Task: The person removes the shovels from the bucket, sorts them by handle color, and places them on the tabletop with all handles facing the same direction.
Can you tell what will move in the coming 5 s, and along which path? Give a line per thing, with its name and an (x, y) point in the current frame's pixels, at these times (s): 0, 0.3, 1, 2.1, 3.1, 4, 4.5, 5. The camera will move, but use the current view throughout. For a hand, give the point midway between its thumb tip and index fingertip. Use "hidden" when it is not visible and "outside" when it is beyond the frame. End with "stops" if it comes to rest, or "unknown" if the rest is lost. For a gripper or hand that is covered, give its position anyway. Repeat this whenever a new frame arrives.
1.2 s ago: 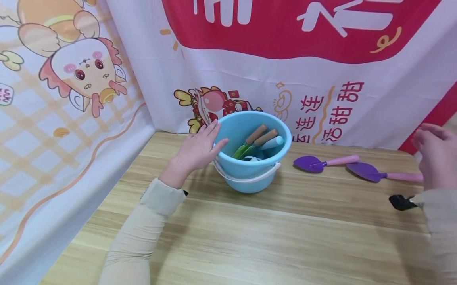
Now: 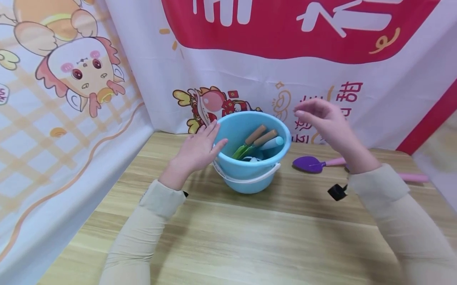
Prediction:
green shovel with wooden handle: (246, 143) (246, 143) (246, 143) (247, 143) (247, 140) (256, 127) (267, 113) (278, 106)
right hand: (292, 112) (268, 126) (252, 141) (251, 141) (248, 129) (263, 108) (281, 92) (299, 87)

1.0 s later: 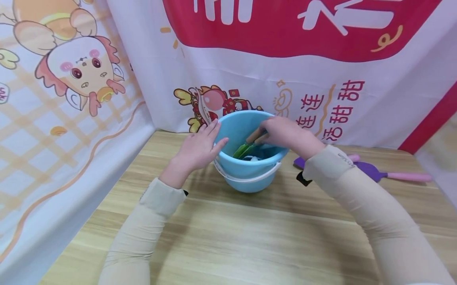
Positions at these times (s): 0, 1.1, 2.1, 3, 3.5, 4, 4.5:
green shovel with wooden handle: (248, 142) (248, 142) (248, 139) (258, 126) (269, 112) (281, 105) (299, 103)
right hand: (253, 140) (252, 141) (249, 128) (264, 107) (282, 91) (301, 86) (330, 83)

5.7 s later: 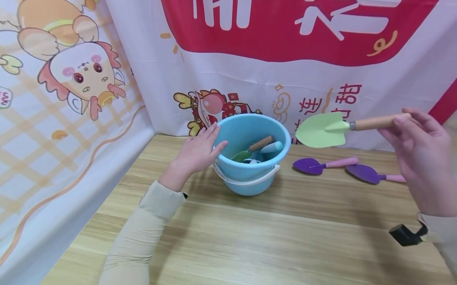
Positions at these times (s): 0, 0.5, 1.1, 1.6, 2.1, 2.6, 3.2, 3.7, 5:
green shovel with wooden handle: (353, 126) (353, 145) (339, 167) (326, 183) (320, 190) (320, 192) (315, 197) stops
right hand: (396, 113) (392, 137) (372, 161) (352, 177) (344, 185) (341, 190) (334, 197) (337, 195) (292, 144)

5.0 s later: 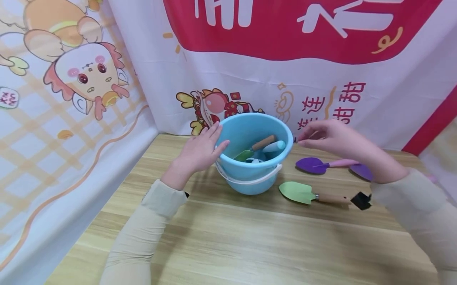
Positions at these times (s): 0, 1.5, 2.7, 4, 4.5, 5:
green shovel with wooden handle: (253, 149) (253, 149) (248, 148) (251, 125) (260, 110) (275, 102)
right hand: (295, 144) (257, 148) (243, 147) (252, 112) (270, 93) (295, 82)

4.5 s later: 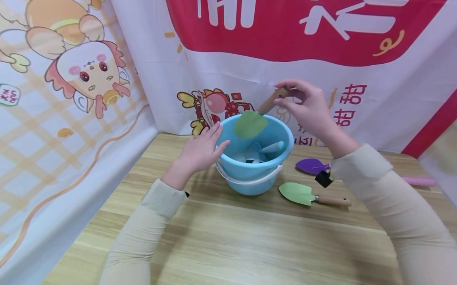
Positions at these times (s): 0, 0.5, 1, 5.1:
green shovel with wooden handle: (261, 111) (275, 101) (304, 103) hidden
right hand: (272, 93) (297, 83) (335, 85) unknown

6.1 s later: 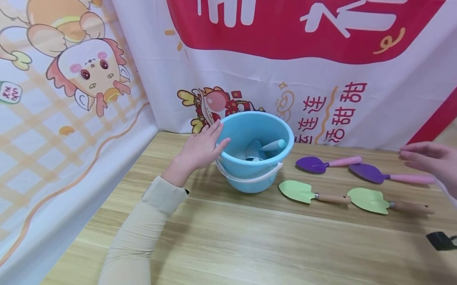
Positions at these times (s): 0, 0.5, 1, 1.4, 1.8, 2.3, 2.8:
right hand: (395, 152) (349, 124) (309, 121) (278, 136) (270, 136) (267, 145) (269, 144)

